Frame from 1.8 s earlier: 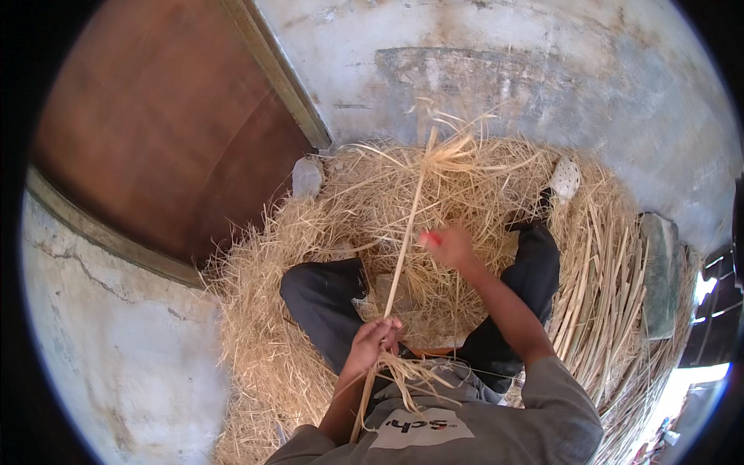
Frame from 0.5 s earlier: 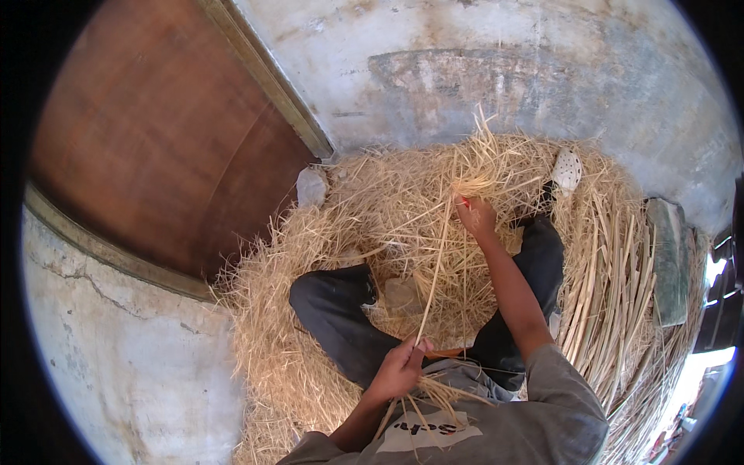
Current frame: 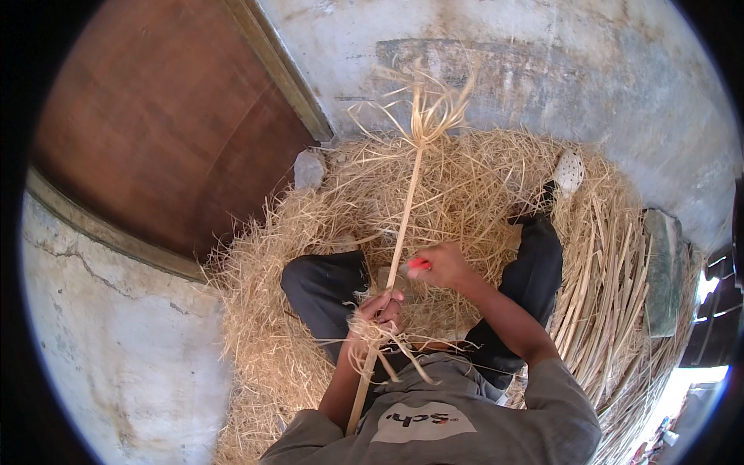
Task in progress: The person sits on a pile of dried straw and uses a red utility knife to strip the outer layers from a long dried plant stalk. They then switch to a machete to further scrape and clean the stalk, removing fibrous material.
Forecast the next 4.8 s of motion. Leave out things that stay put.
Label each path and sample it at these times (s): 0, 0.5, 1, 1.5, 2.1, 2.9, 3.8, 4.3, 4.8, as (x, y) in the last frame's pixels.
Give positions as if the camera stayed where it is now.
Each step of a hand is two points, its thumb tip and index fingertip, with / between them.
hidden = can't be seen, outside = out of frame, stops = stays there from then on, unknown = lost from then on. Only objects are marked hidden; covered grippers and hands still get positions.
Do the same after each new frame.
long dried plant stalk: (394, 270) (399, 260) (405, 264) (424, 268) (413, 260) (414, 253) (423, 272) (403, 258) (424, 266)
red utility knife: (418, 265) (413, 262) (420, 255) (456, 207) (461, 200) (435, 227) (472, 184) (417, 253) (453, 206)
left hand: (385, 294)/(402, 297) (387, 286)/(399, 293) (392, 299)/(403, 306) (398, 315)/(411, 324) (389, 313)/(410, 320) (396, 296)/(413, 302) (398, 326)/(413, 336) (389, 291)/(399, 302) (410, 306)/(417, 317)
right hand: (407, 275)/(423, 266) (403, 276)/(424, 256) (409, 253)/(426, 246) (442, 206)/(454, 212) (445, 201)/(451, 199) (419, 235)/(433, 228) (458, 179)/(466, 192) (402, 269)/(425, 256) (437, 207)/(456, 213)

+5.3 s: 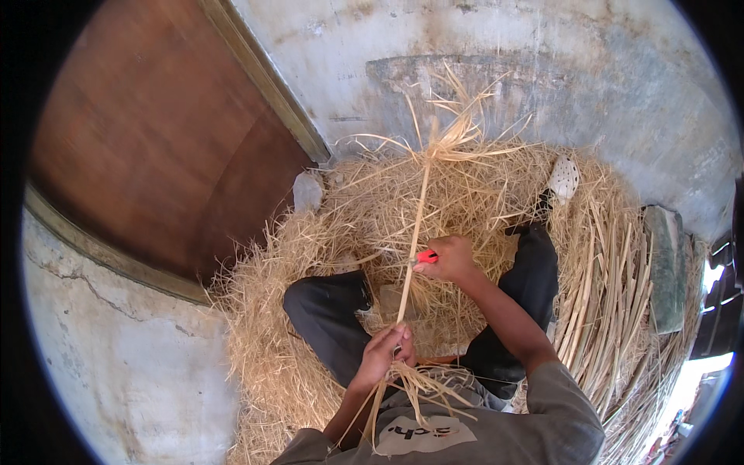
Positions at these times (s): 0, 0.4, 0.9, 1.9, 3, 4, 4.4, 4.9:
long dried plant stalk: (408, 281) (431, 289) (405, 284) (406, 281) (403, 275) (417, 282) (429, 288) (394, 284)
red utility knife: (424, 257) (466, 202) (453, 208) (424, 253) (414, 281) (441, 222) (467, 196) (412, 272)
left hand: (397, 321)/(406, 335) (412, 339)/(418, 355) (391, 334)/(406, 333) (399, 332)/(398, 305) (392, 313)/(401, 290) (404, 330)/(414, 306) (408, 351)/(418, 329) (387, 317)/(392, 295)
right hand: (410, 271)/(434, 257) (444, 202)/(460, 214) (440, 203)/(450, 213) (413, 254)/(424, 248) (403, 286)/(422, 273) (426, 227)/(446, 224) (456, 191)/(465, 192) (399, 278)/(419, 270)

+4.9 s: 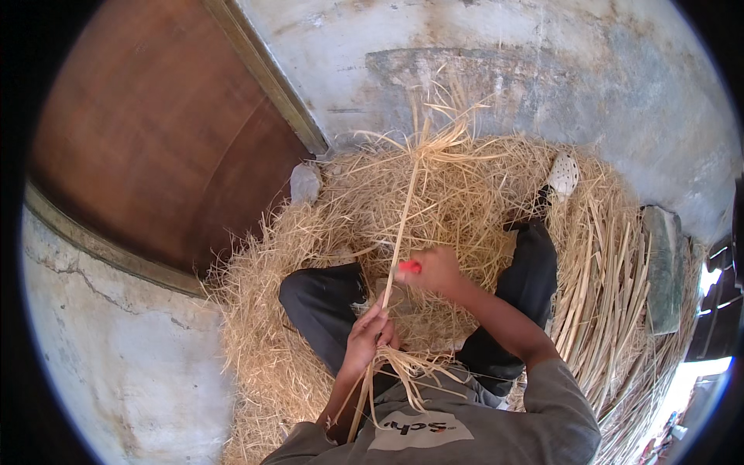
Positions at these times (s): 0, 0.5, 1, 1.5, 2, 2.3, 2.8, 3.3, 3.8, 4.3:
long dried plant stalk: (391, 279) (403, 277) (405, 284) (433, 295) (410, 290) (427, 297) (411, 294) (414, 295) (420, 291) (421, 293)
red utility knife: (409, 267) (429, 233) (427, 247) (471, 194) (448, 218) (468, 201) (440, 231) (447, 227) (454, 217) (463, 200)
left hand: (383, 312)/(388, 290) (397, 320)/(397, 293) (399, 332)/(399, 303) (414, 356)/(418, 327) (396, 346)/(399, 316) (409, 362)/(414, 333) (397, 363)/(396, 330) (397, 367)/(399, 339) (397, 376)/(396, 345) (398, 375)/(398, 343)
right hand: (396, 273)/(417, 266) (412, 242)/(430, 242) (412, 255)/(427, 249) (461, 184)/(470, 205) (433, 215)/(446, 228) (454, 195)/(458, 213) (429, 231)/(438, 230) (430, 224)/(441, 224) (439, 209)/(448, 222) (450, 194)/(461, 193)

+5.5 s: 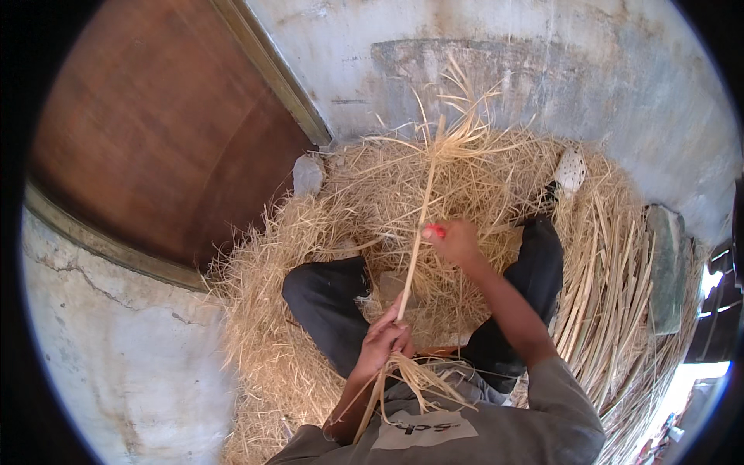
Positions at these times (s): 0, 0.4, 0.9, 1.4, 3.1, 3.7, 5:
long dried plant stalk: (409, 281) (417, 280) (407, 275) (439, 287) (427, 291) (400, 274) (406, 278)
red utility knife: (435, 231) (450, 207) (424, 255) (476, 192) (466, 195) (414, 265) (428, 238)
left hand: (399, 325)/(399, 294) (408, 333)/(410, 300) (399, 334)/(399, 297) (418, 361)/(424, 325) (407, 355)/(412, 320) (390, 302)/(403, 289) (389, 313)/(407, 305)
right hand: (417, 245)/(435, 241) (432, 210)/(448, 222) (410, 262)/(424, 252) (468, 186)/(476, 196) (456, 185)/(464, 196) (403, 276)/(421, 268) (411, 260)/(434, 254)

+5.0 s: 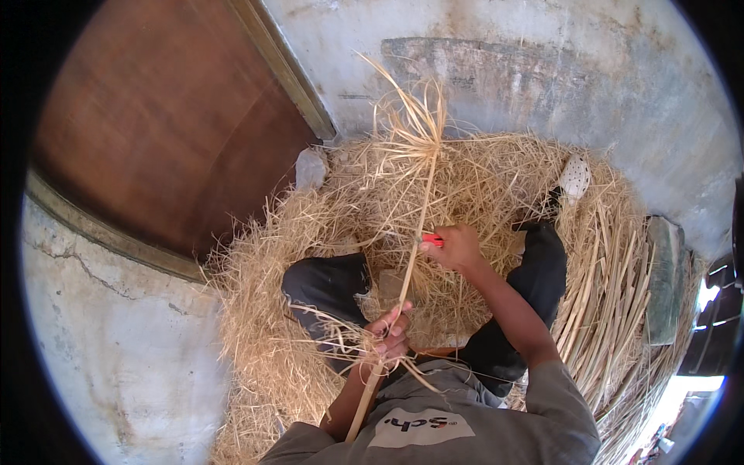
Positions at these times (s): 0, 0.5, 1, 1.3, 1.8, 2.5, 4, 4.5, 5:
long dried plant stalk: (408, 279) (417, 278) (427, 273) (412, 266) (419, 272) (427, 276) (420, 269) (422, 272) (427, 279)
red utility knife: (431, 239) (438, 248) (479, 181) (423, 278) (446, 222) (460, 211) (446, 224) (447, 219) (469, 191)
left hand: (390, 314)/(409, 306) (393, 342)/(414, 321) (400, 329)/(418, 333) (397, 305)/(414, 308) (402, 315)/(418, 316) (402, 328)/(421, 330) (397, 324)/(413, 323) (402, 331)/(418, 329) (401, 343)/(416, 341)
right hand: (414, 261)/(436, 256) (428, 244)/(450, 242) (467, 176)/(481, 196) (414, 280)/(435, 269) (428, 242)/(447, 238) (444, 211)/(458, 216) (430, 230)/(451, 233) (434, 226)/(457, 220) (459, 185)/(468, 191)

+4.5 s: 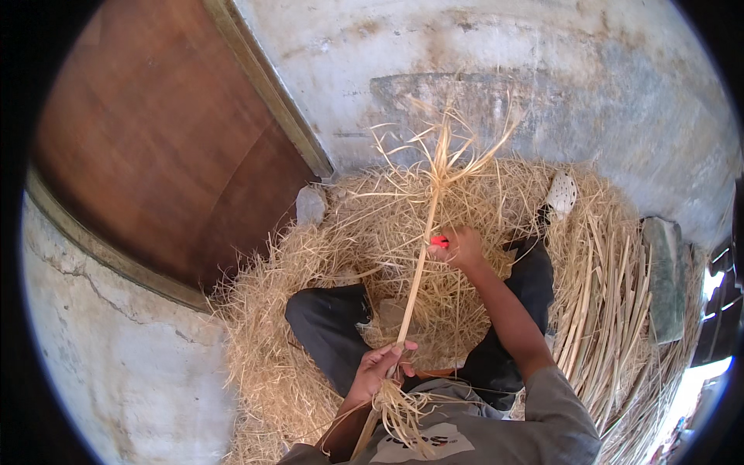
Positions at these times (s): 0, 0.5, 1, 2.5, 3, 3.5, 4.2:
long dried plant stalk: (414, 291) (419, 297) (393, 297) (428, 309) (408, 305) (405, 302) (410, 307)
red utility knife: (437, 242) (457, 215) (412, 286) (468, 219) (430, 264) (425, 283) (439, 243)
left hand: (397, 346)/(413, 345) (398, 358)/(413, 357) (383, 337)/(397, 334) (410, 368)/(419, 358) (399, 352)/(406, 335) (396, 359)/(402, 342) (397, 357)/(401, 338)
right hand: (425, 249)/(447, 243) (447, 210)/(458, 215) (400, 297)/(418, 286) (452, 214)/(457, 223) (413, 280)/(431, 275) (416, 279)/(426, 277) (413, 259)/(431, 259)

